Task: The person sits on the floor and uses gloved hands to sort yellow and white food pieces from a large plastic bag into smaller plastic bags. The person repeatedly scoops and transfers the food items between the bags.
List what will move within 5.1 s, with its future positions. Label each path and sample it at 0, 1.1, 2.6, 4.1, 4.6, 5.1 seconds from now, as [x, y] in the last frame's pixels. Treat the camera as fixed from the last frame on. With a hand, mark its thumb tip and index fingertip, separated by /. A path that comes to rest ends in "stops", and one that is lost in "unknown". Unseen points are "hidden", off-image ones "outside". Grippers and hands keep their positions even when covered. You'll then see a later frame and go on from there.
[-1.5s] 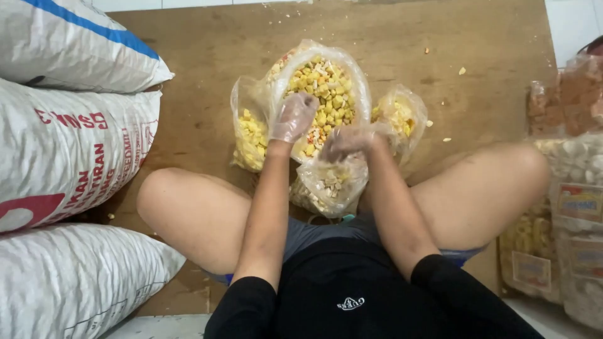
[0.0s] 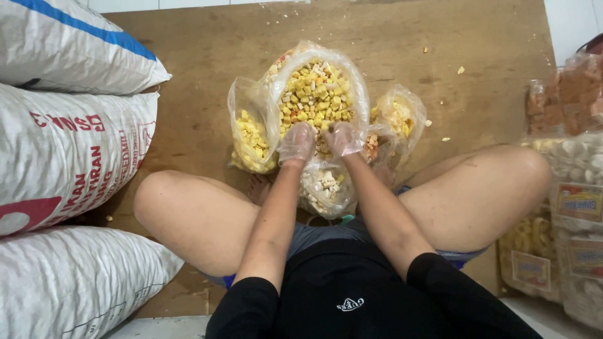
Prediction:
left hand: [311, 138]/[310, 142] [287, 86]/[286, 83] [320, 134]/[318, 136] [314, 143]/[313, 145] [311, 96]/[319, 98] [308, 88]/[307, 96]
right hand: [320, 138]/[324, 137] [319, 140]/[318, 135] [332, 105]/[329, 93] [326, 139]/[325, 130] [343, 100]/[342, 90] [338, 101]/[337, 91]

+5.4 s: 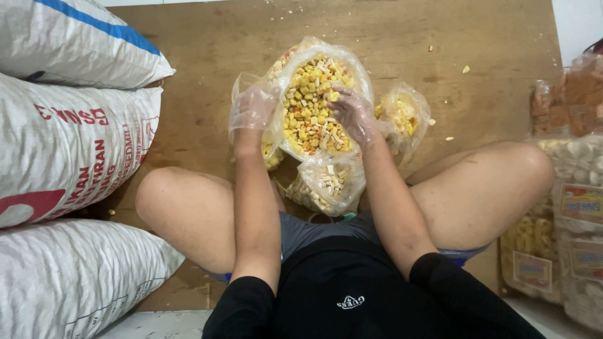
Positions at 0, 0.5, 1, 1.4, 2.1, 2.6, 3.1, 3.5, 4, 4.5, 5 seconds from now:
left hand: [282, 101]/[270, 101] [262, 113]/[258, 114] [279, 79]/[284, 84] [330, 86]/[338, 92] [332, 112]/[324, 112] [335, 123]/[323, 125] [319, 140]/[313, 145] [312, 137]/[306, 140] [316, 134]/[313, 135] [324, 104]/[323, 100] [302, 106]/[298, 105]
right hand: [337, 96]/[335, 87] [321, 104]/[319, 94] [293, 114]/[289, 96] [336, 93]/[324, 90] [393, 87]/[393, 83] [452, 102]/[429, 89] [349, 103]/[346, 96] [318, 141]/[317, 128] [326, 135]/[328, 126] [342, 97]/[348, 93] [326, 154]/[325, 148]

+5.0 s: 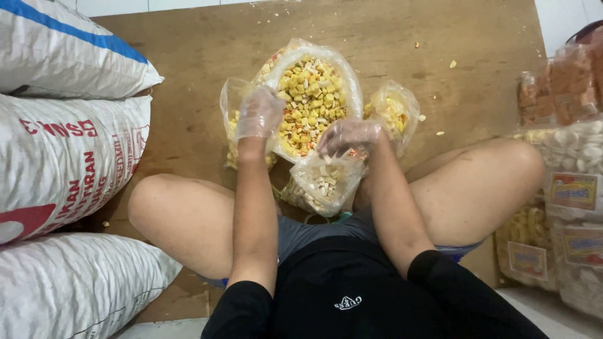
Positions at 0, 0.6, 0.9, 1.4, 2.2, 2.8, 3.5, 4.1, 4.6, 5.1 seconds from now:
small clear plastic bag of white food pieces: [324, 185] [324, 185] [324, 185] [324, 180] [324, 177] [321, 171] [327, 185] stops
left hand: [293, 108]/[290, 106] [273, 96]/[270, 104] [306, 117]/[304, 121] [318, 158]/[306, 156] [326, 135]/[315, 138] [351, 201]/[346, 193] [331, 174]/[328, 172] [306, 124]/[305, 128] [304, 132]/[302, 136] [315, 140]/[313, 134]
right hand: [320, 154]/[319, 148] [323, 128]/[319, 124] [314, 144]/[313, 140] [326, 149]/[327, 146] [330, 137]/[333, 135] [329, 135]/[331, 135] [335, 151]/[334, 145] [320, 118]/[323, 109] [320, 135]/[319, 126] [322, 140]/[320, 125]

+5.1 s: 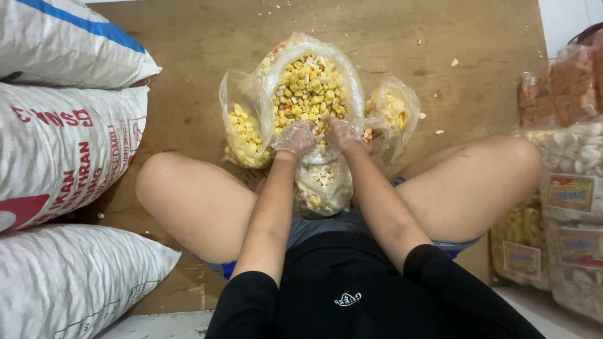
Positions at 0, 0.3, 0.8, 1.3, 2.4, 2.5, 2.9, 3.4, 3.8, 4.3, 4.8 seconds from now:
left hand: [317, 140]/[314, 133] [314, 139]/[311, 137] [314, 132]/[311, 131] [320, 105]/[321, 104] [306, 136]/[300, 127] [304, 136]/[298, 130] [298, 129]/[290, 130] [295, 138]/[297, 142] stops
right hand: [323, 140]/[322, 124] [313, 130]/[325, 128] [322, 132]/[321, 123] [337, 96]/[339, 92] [320, 140]/[317, 138] [319, 141]/[317, 140] [320, 146]/[322, 139] [327, 103]/[330, 97] [329, 99]/[331, 91] [369, 113]/[370, 113] [360, 91]/[359, 92]

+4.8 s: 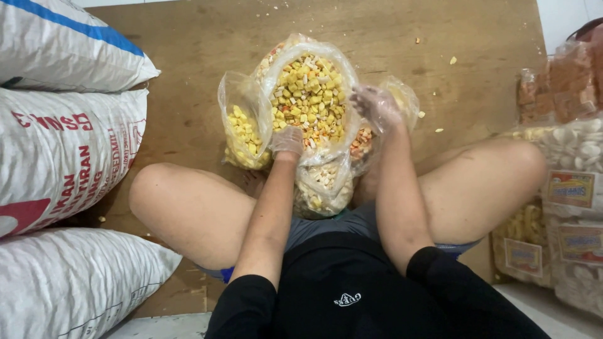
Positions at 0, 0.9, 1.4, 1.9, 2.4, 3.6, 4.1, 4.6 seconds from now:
left hand: [294, 142]/[294, 144] [292, 142]/[293, 145] [304, 126]/[307, 125] [260, 93]/[263, 88] [287, 105]/[289, 99] [300, 139]/[299, 139] [313, 103]/[309, 96] [297, 92]/[293, 87]
right hand: [357, 90]/[356, 90] [318, 140]/[315, 133] [326, 120]/[325, 113] [327, 120]/[327, 113] [326, 123]/[327, 112] [317, 123]/[319, 121] [321, 111]/[326, 106] [336, 98]/[339, 95]

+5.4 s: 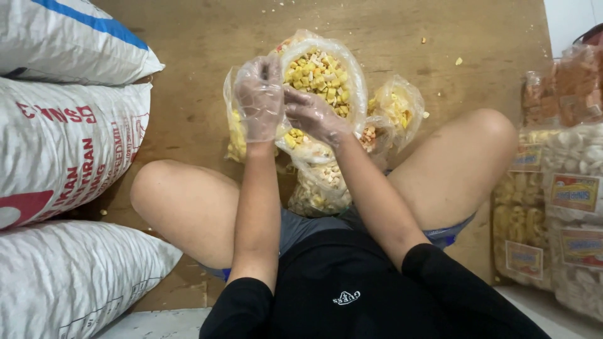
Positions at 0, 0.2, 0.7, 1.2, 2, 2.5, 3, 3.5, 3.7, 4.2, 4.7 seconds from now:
left hand: [274, 58]/[278, 75] [285, 62]/[287, 76] [319, 140]/[315, 140] [313, 105]/[313, 106] [319, 86]/[305, 83] [315, 82]/[307, 91] [313, 99]/[306, 91] [312, 103]/[311, 92] [312, 102]/[309, 97] [311, 99]/[307, 106] [316, 106]/[313, 118]
right hand: [282, 108]/[277, 90] [292, 99]/[290, 77] [324, 121]/[325, 116] [324, 102]/[327, 91] [322, 90]/[324, 78] [324, 89]/[327, 79] [317, 99]/[323, 106] [316, 103]/[321, 109] [317, 107]/[323, 111] [316, 117]/[318, 117] [311, 108]/[312, 109]

